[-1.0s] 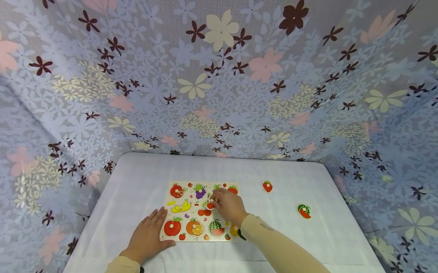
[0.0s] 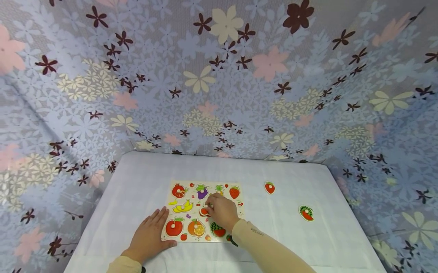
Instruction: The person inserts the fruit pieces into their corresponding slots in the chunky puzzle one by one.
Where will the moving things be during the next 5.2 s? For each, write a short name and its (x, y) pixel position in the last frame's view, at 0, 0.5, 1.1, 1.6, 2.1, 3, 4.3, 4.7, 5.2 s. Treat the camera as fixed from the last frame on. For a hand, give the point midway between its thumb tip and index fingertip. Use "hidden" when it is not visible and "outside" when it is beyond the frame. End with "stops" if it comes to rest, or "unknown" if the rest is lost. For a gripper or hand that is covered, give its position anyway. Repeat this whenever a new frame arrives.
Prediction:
right hand: (212, 206) (211, 207) (210, 207) (210, 208) (210, 209) (245, 205) (274, 186) (274, 186) (270, 187)

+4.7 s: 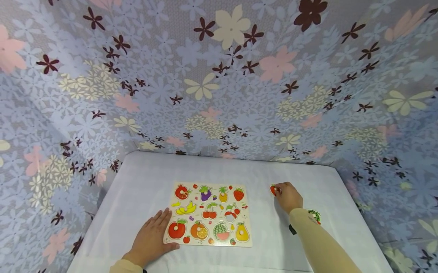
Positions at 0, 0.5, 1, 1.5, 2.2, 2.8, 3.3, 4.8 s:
strawberry puzzle piece: (275, 190) (270, 191) (254, 194) (239, 194) stops
right hand: (280, 188) (275, 189) (259, 193) (246, 192) (244, 193) (243, 193) (243, 193) (308, 211)

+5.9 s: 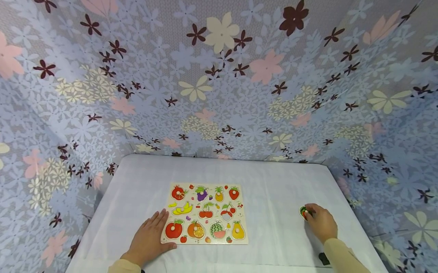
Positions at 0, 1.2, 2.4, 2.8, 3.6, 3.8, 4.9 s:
watermelon puzzle piece: (305, 212) (306, 213) (295, 204) (279, 201) (238, 211) (233, 214) (218, 226)
right hand: (310, 209) (306, 211) (299, 201) (282, 199) (243, 209) (237, 211) (223, 223)

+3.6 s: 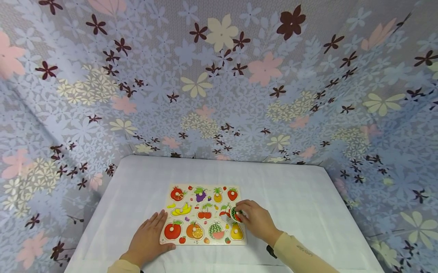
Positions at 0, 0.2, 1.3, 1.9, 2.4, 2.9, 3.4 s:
watermelon puzzle piece: (237, 215) (231, 218) (216, 230) (215, 231) (216, 231) (216, 231) hidden
right hand: (241, 213) (236, 215) (222, 227) (219, 229) stops

